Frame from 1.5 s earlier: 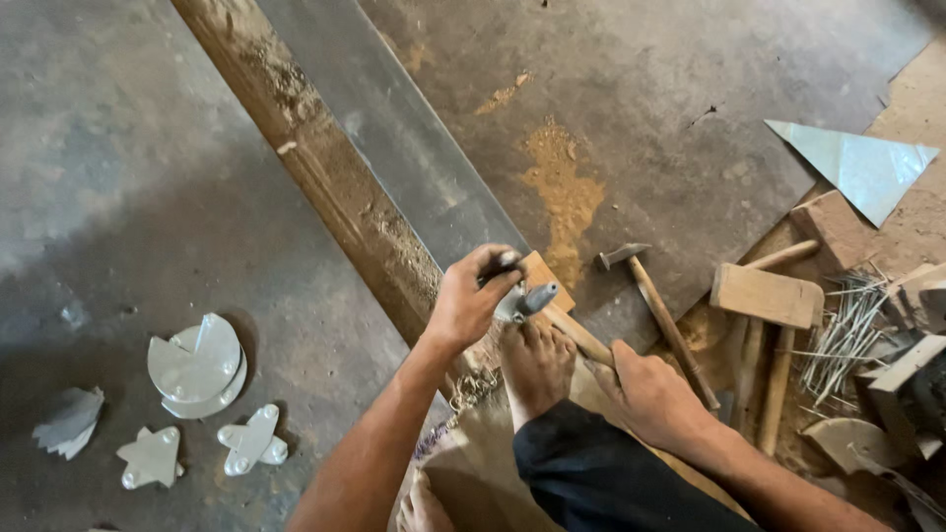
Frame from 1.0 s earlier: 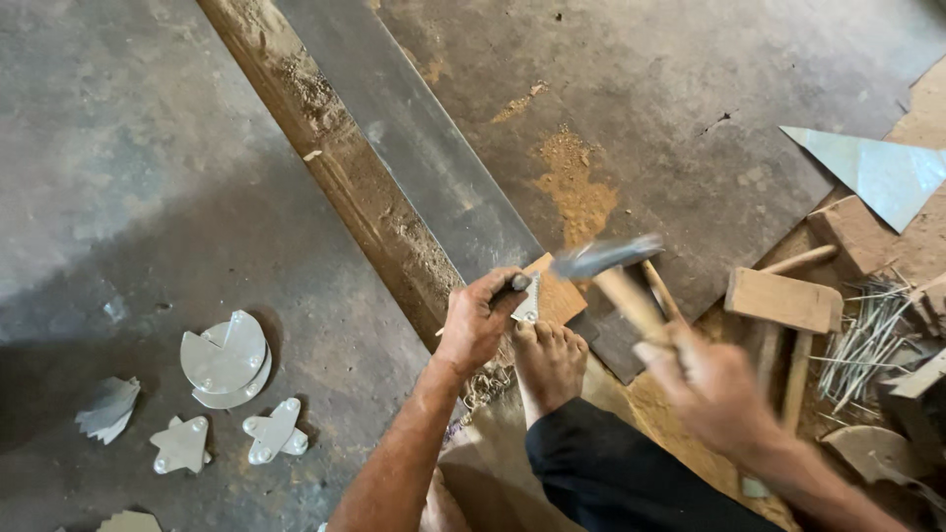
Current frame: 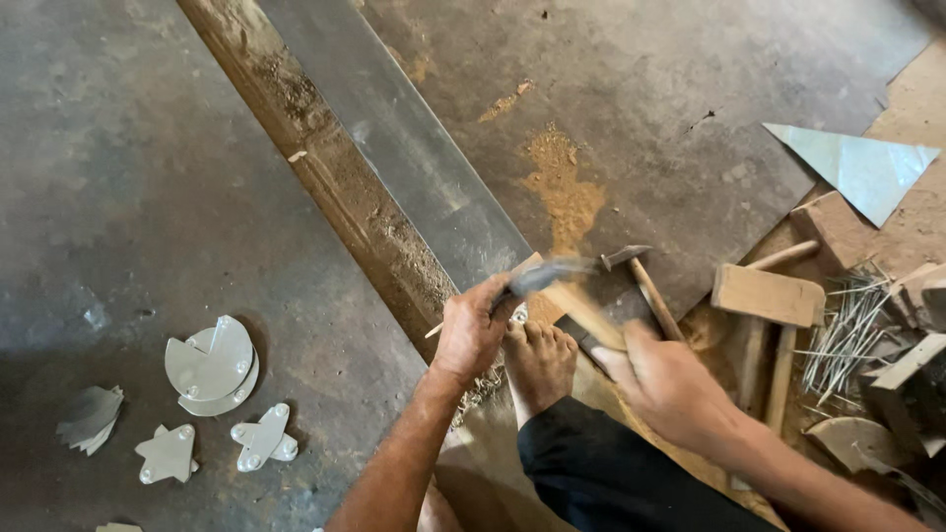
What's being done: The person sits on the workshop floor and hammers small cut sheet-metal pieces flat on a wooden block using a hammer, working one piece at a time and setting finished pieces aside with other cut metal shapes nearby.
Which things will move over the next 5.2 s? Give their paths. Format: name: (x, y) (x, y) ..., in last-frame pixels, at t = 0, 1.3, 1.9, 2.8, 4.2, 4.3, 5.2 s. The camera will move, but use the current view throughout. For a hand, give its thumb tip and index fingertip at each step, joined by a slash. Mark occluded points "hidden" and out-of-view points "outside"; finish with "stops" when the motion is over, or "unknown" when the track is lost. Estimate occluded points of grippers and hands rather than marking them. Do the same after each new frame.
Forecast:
wooden-handled steel hammer: (576, 306) (592, 290) (639, 296) hidden hidden hidden (621, 348)
dark steel punch: (503, 297) (494, 286) (485, 282) (182, 487) hidden hidden hidden
triangular sheet-metal piece: (519, 312) (519, 312) (515, 303) outside stops
triangular sheet-metal piece: (167, 454) (167, 454) (167, 454) (167, 454) (160, 457) (160, 456) (495, 323)
left hand: (520, 297)/(515, 284) (507, 283)/(506, 272) (510, 287)/(502, 271) (206, 483)/(185, 482) (176, 451)/(122, 443) (172, 451)/(121, 446) (492, 394)/(475, 328)
right hand: (613, 347)/(628, 359) (622, 345)/(627, 353) (650, 360)/(643, 351) (523, 384)/(519, 379) (522, 383)/(525, 382) (528, 385)/(527, 382) (517, 334)/(523, 331)

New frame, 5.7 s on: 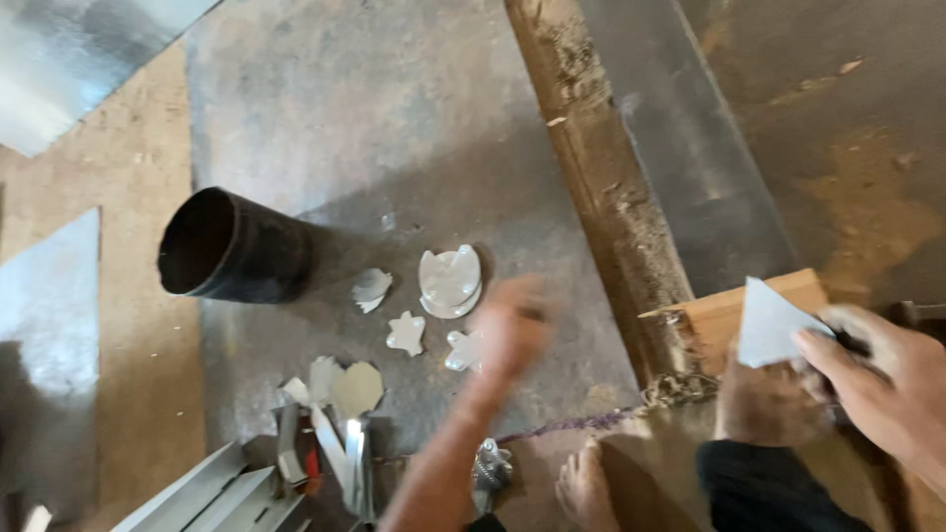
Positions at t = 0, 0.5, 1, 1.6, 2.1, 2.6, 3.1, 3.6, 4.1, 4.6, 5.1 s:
wooden-handled steel hammer: (911, 415) (911, 415) (911, 415) (911, 415) (911, 415) hidden hidden hidden hidden hidden (879, 450)
dark steel punch: hidden hidden (448, 321) (620, 350) (663, 366) (635, 316) (693, 310) (670, 282) (673, 277) (697, 247) (711, 262)
triangular sheet-metal piece: (773, 325) (784, 366) (710, 364) (683, 376) (706, 368) (723, 294) (732, 293) (737, 301) (737, 296) (744, 297) (752, 312)
triangular sheet-metal piece: (406, 332) (405, 329) (487, 320) (687, 376) (710, 367) (728, 293) (736, 292) (738, 301) (736, 296) (741, 297) (750, 310)
left hand: (543, 311)/(547, 283) (415, 334)/(394, 306) (478, 321)/(473, 325) (657, 376)/(673, 350) (708, 416)/(713, 355) (693, 327)/(643, 255) (735, 328)/(698, 261) (699, 292)/(687, 282) (698, 291)/(684, 283) (716, 258)/(722, 236) (730, 274)/(734, 255)
right hand: (798, 341)/(799, 340) (813, 374)/(812, 372) (762, 376)/(746, 353) (698, 366)/(693, 347) (722, 389)/(700, 357) (740, 306)/(732, 293) (757, 297)/(745, 288) (734, 285)/(741, 277) (735, 279)/(746, 270) (743, 283)/(747, 273) (858, 471)/(902, 478)

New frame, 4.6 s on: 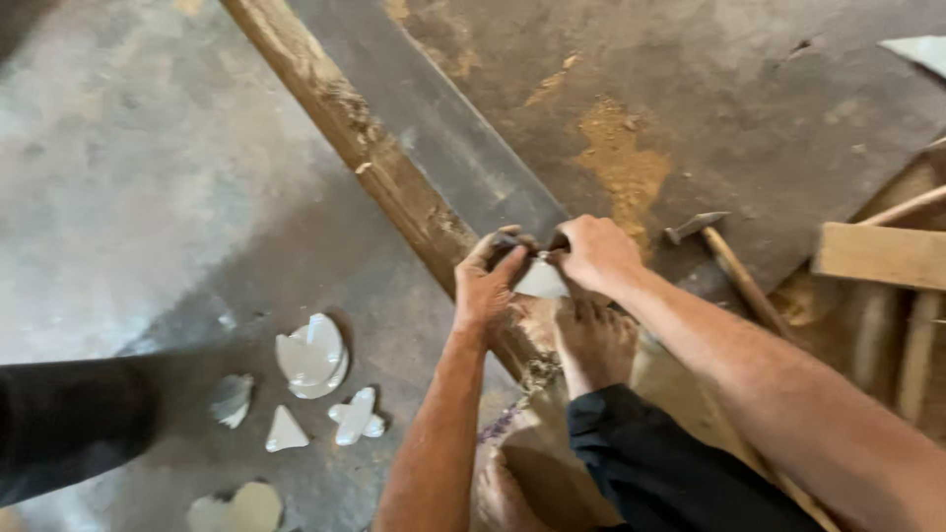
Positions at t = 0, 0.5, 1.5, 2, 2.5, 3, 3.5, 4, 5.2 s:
wooden-handled steel hammer: hidden (704, 349) (696, 231) (700, 196) (735, 210) (771, 231) (873, 205) (878, 222) (794, 266)
dark steel punch: (504, 245) (519, 254) (539, 255) (538, 258) (541, 260) (544, 262) (545, 267) (546, 269) (544, 279)
triangular sheet-metal piece: (541, 279) (504, 297) stops
left hand: (522, 249)/(519, 229) (536, 259)/(534, 242) (554, 259)/(547, 240) (552, 264)/(551, 248) (556, 264)/(551, 249) (554, 267)/(549, 249) (558, 271)/(553, 253) (557, 272)/(552, 255) (558, 278)/(555, 266)
right hand: (553, 261)/(555, 250) (695, 374)/(724, 364) (708, 300)/(721, 295) (714, 280)/(727, 286) (707, 301)/(710, 299) (728, 316)/(722, 328) (778, 316)/(765, 327) (771, 313)/(759, 301) (776, 346)/(758, 333)

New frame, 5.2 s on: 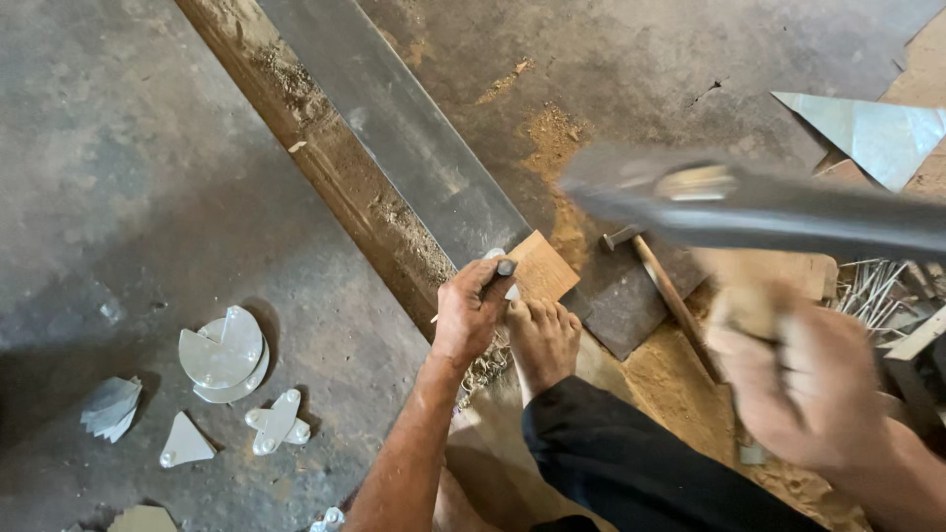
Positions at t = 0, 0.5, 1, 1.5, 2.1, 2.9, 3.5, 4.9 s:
wooden-handled steel hammer: (739, 266) (646, 271) (631, 281) (624, 278) (763, 271) (588, 309) (629, 349) (629, 349)
dark steel punch: (498, 275) (499, 276) (504, 281) (505, 283) (505, 287) (506, 294) (453, 285) (496, 247)
triangular sheet-metal piece: (507, 288) (507, 288) (507, 288) (507, 288) (507, 288) (507, 288) (507, 288) (522, 275)
left hand: (513, 274)/(510, 262) (511, 277)/(508, 265) (514, 282)/(510, 275) (516, 287)/(511, 276) (518, 291)/(516, 276) (522, 300)/(519, 287) (477, 276)/(471, 273) (517, 246)/(520, 226)
right hand: (726, 336)/(710, 325) (671, 331)/(674, 341) (659, 339)/(666, 348) (658, 349)/(660, 355) (702, 335)/(700, 346) (629, 361)/(644, 354) (617, 305)/(625, 275) (528, 252)/(534, 244)

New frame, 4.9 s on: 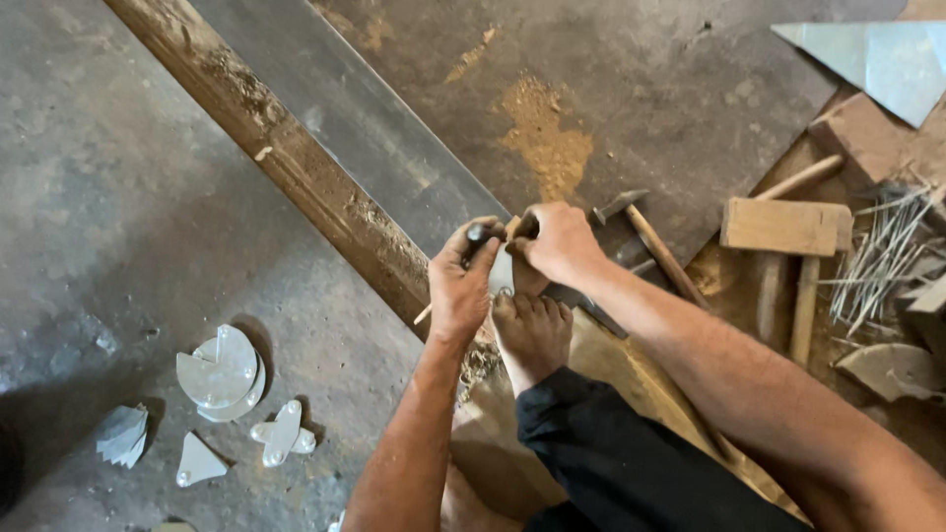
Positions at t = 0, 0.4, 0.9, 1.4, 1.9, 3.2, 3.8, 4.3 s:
wooden-handled steel hammer: (628, 328) (638, 311) (635, 259) (575, 265) (579, 254) (615, 272) (588, 274) (591, 271)
dark steel punch: (475, 239) (479, 232) (497, 239) (494, 256) (493, 255) (506, 256) (497, 265) (500, 266)
left hand: (497, 236)/(498, 215) (498, 235)/(496, 218) (507, 242)/(504, 223) (506, 244)/(504, 224) (507, 247)/(507, 233) (514, 260)/(513, 243) (516, 265)/(518, 245) (518, 268)/(517, 255)
right hand: (512, 239)/(518, 229) (649, 354)/(669, 341) (662, 302)/(675, 297) (617, 303)/(643, 298) (616, 303)/(641, 304) (624, 311)/(626, 327) (632, 331)/(636, 329) (634, 329)/(637, 329)

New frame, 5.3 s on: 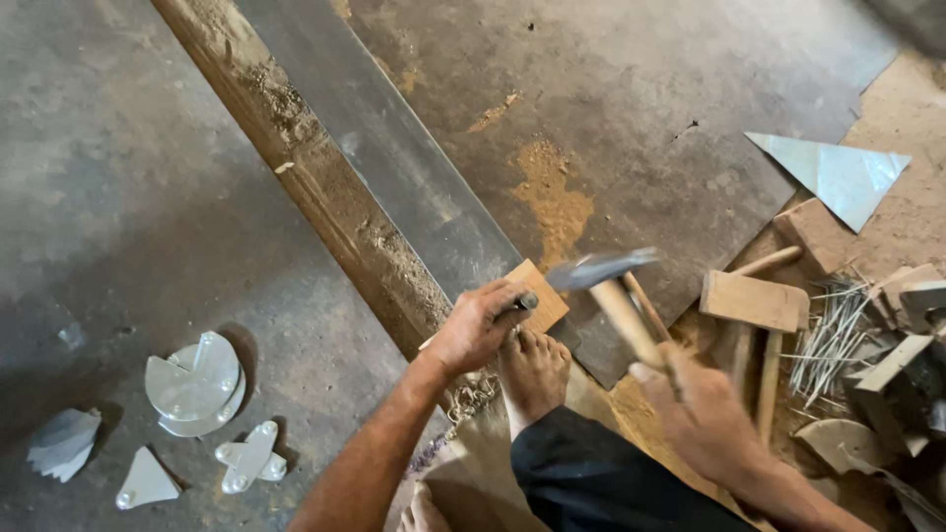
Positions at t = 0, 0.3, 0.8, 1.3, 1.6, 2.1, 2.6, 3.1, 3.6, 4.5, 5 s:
wooden-handled steel hammer: (622, 315) (786, 344) (767, 355) (602, 347) (573, 335) (580, 324) (568, 333) (654, 328) (871, 320) (609, 300) (636, 313)
dark steel punch: (520, 303) (522, 305) (524, 310) (514, 313) (497, 272) (491, 294) (493, 312) (503, 303) (496, 303) (495, 301) (482, 290)
left hand: (528, 313)/(532, 294) (529, 314)/(531, 299) (528, 318)/(532, 303) (528, 322)/(532, 301) (506, 273)/(513, 267) (502, 300)/(499, 283) (509, 309)/(509, 288) (512, 304)/(509, 288) (503, 308)/(505, 294) (507, 303)/(505, 287) (503, 296)/(490, 281)
right hand: (651, 378)/(653, 389) (670, 377)/(665, 380) (669, 380)/(662, 387) (640, 380)/(652, 377) (602, 375)/(623, 375) (606, 364)/(617, 375) (601, 378)/(612, 355) (638, 369)/(636, 379) (781, 397)/(773, 369) (643, 371)/(640, 370) (617, 363)/(608, 354)

